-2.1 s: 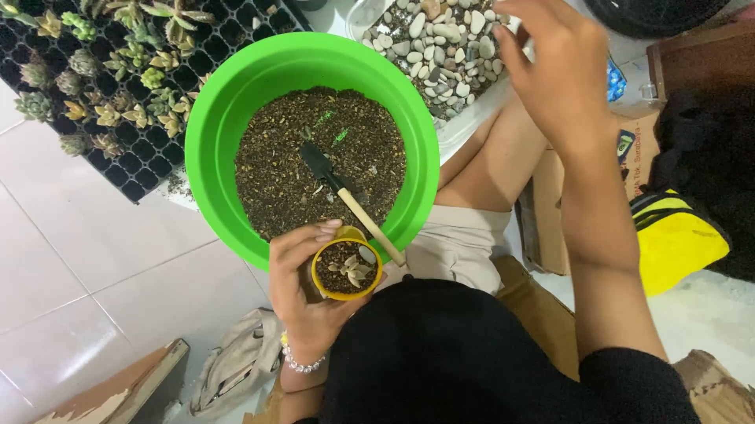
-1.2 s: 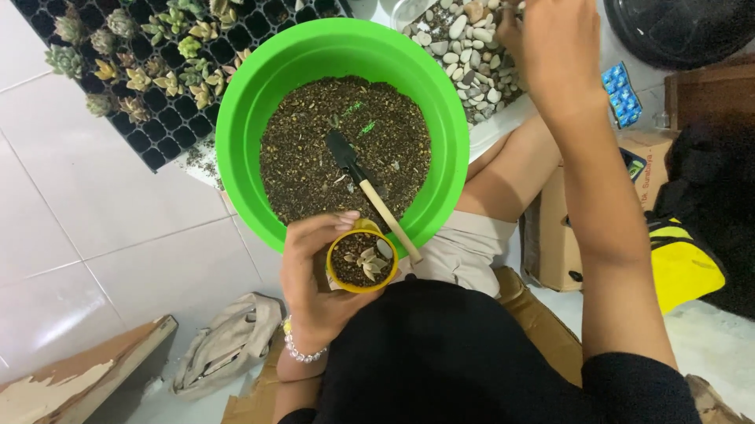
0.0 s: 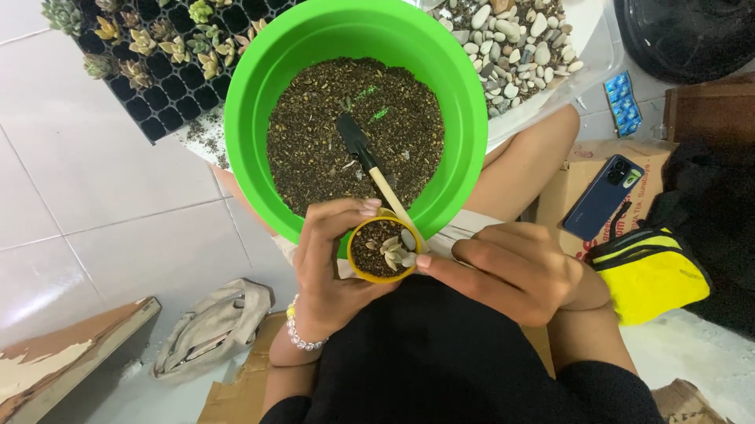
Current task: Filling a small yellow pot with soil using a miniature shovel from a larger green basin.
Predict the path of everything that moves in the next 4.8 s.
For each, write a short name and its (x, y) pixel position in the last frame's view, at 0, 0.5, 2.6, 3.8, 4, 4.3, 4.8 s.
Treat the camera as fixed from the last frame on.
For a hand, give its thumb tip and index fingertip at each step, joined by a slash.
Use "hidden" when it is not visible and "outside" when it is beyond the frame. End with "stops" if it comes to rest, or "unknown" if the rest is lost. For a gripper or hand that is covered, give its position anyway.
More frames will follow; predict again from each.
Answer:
left hand: (413, 262)/(366, 216) (412, 262)/(372, 217) (401, 260)/(358, 210) (411, 246)/(361, 208) (409, 244)/(358, 210) (412, 249)/(360, 212) (409, 257)/(365, 210)
right hand: (437, 260)/(427, 253) (444, 251)/(419, 262) outside (427, 266)/(416, 254) (435, 274)/(423, 262) (429, 273)/(419, 262) (459, 239)/(473, 219)

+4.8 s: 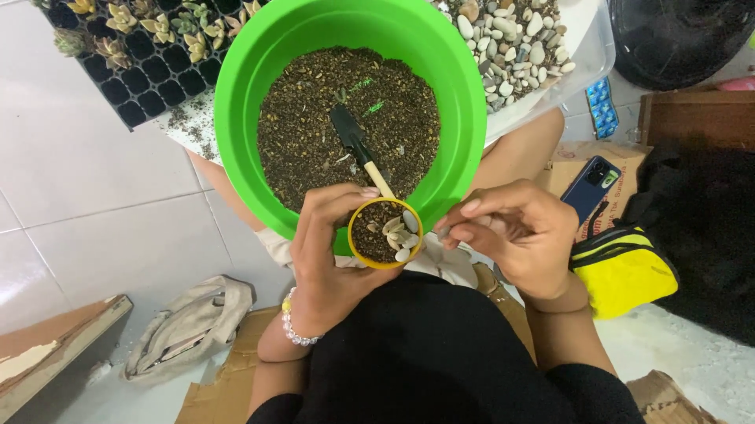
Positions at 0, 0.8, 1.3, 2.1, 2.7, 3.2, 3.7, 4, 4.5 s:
angular gray pebble: hidden (422, 231) (407, 266) (399, 252) stops
left hand: (406, 250)/(366, 200) (412, 257)/(377, 209) (414, 238)/(366, 203) (416, 246)/(366, 204) (414, 250)/(363, 207) (403, 249)/(349, 202) (407, 247)/(350, 205) (411, 242)/(355, 205) (416, 254)/(360, 213)
right hand: (457, 233)/(472, 212) (445, 238)/(453, 203) (411, 287)/(445, 323) (411, 296)/(417, 306) (575, 86)/(587, 67) unknown

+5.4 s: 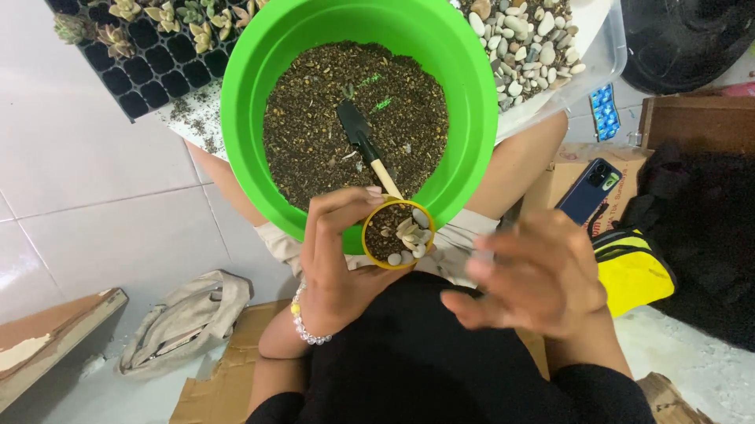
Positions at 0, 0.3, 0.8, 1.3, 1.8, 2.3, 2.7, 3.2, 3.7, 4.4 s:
small yellow pot with succulent: (398, 234) (394, 234) (400, 238) (370, 228) (371, 224) (377, 223) (387, 233) stops
gray oval pebble: hidden hidden hidden hidden hidden hidden (413, 265) (410, 267) (412, 246) (412, 246)
left hand: (421, 242)/(369, 204) (422, 234)/(366, 205) (412, 264)/(370, 182) (403, 239)/(361, 189) (401, 230)/(354, 190) (403, 233)/(350, 192) (407, 234)/(358, 202) (410, 237)/(358, 206) stops
right hand: (440, 290)/(464, 255) (386, 274)/(425, 211) (406, 273)/(425, 203) (541, 11)/(556, 12) (503, 17)/(516, 8) (488, 196)/(504, 208) (421, 259)/(415, 262) (415, 270)/(417, 259) (429, 263)/(429, 258) (415, 277)/(435, 251)

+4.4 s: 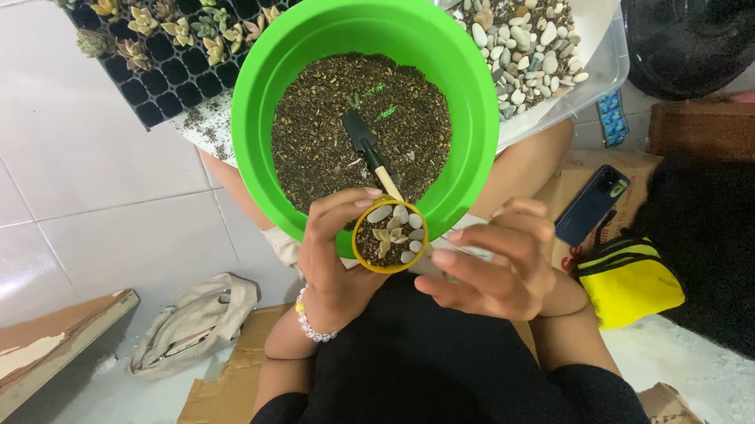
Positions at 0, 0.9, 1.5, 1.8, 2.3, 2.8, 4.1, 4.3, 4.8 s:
small yellow pot with succulent: (390, 236) (397, 235) (371, 236) (354, 232) (352, 232) (353, 230) (358, 229) (362, 231) (383, 225)
left hand: (415, 238)/(361, 206) (418, 239)/(371, 197) (403, 252)/(352, 206) (391, 241)/(333, 202) (393, 238)/(330, 201) (393, 238)/(331, 199) (392, 236)/(336, 201) (393, 236)/(338, 202) (405, 237)/(352, 196)
right hand: (418, 276)/(437, 251) (389, 260)/(401, 229) (491, 189)/(533, 145) (556, 58)/(559, 39) (524, 72)/(538, 36) (524, 51)/(535, 40) (496, 36)/(494, 17) (499, 34)/(503, 19) (506, 211)/(520, 214)

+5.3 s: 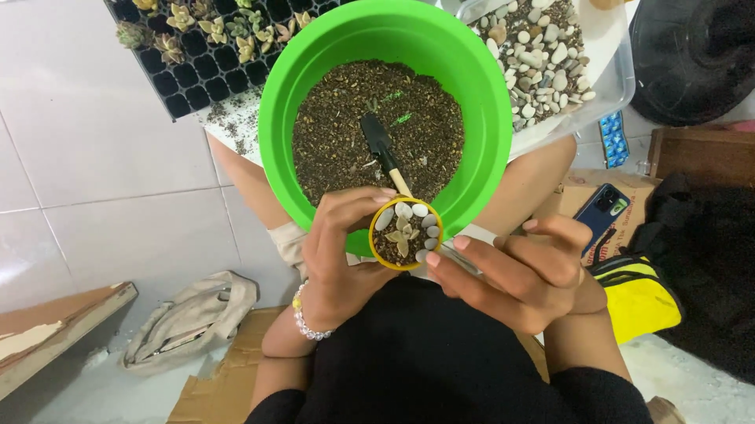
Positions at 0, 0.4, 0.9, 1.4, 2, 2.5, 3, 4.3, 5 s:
gray oval pebble: (422, 256) (426, 254) (432, 242) stops
small pale pebble: hidden hidden hidden hidden hidden hidden (590, 68) (422, 249) (422, 249)
right hand: (444, 254)/(430, 261) (433, 272)/(423, 262) (573, 163)/(571, 163) (582, 42)/(584, 14) (576, 32)/(588, 25) (580, 27)/(589, 26) (596, 73)/(590, 66) (433, 279)/(432, 271) (594, 128)/(593, 142)

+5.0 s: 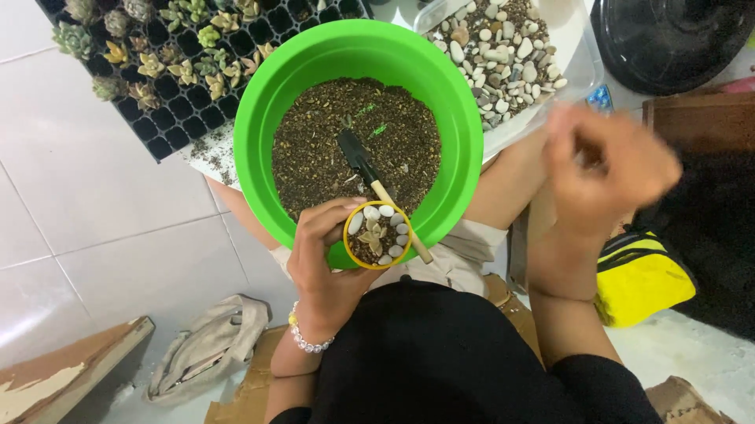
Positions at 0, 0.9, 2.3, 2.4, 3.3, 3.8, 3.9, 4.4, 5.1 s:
off-white rounded pebble: hidden hidden (437, 249) (411, 264) (386, 263) (378, 261) stops
left hand: (399, 244)/(349, 210) (394, 240)/(345, 207) (400, 233)/(359, 196) (400, 230)/(355, 199) (394, 235)/(348, 208) (392, 231)/(346, 213) (401, 232)/(344, 213) (401, 234)/(347, 212) (406, 238)/(355, 208)
right hand: (555, 116)/(556, 130) (500, 24)/(515, 7) (460, 240)/(461, 243) (431, 263)/(426, 259) (407, 267)/(391, 264) (416, 272)/(401, 268) (471, 235)/(470, 236) (559, 95)/(558, 78) (531, 88)/(529, 77)

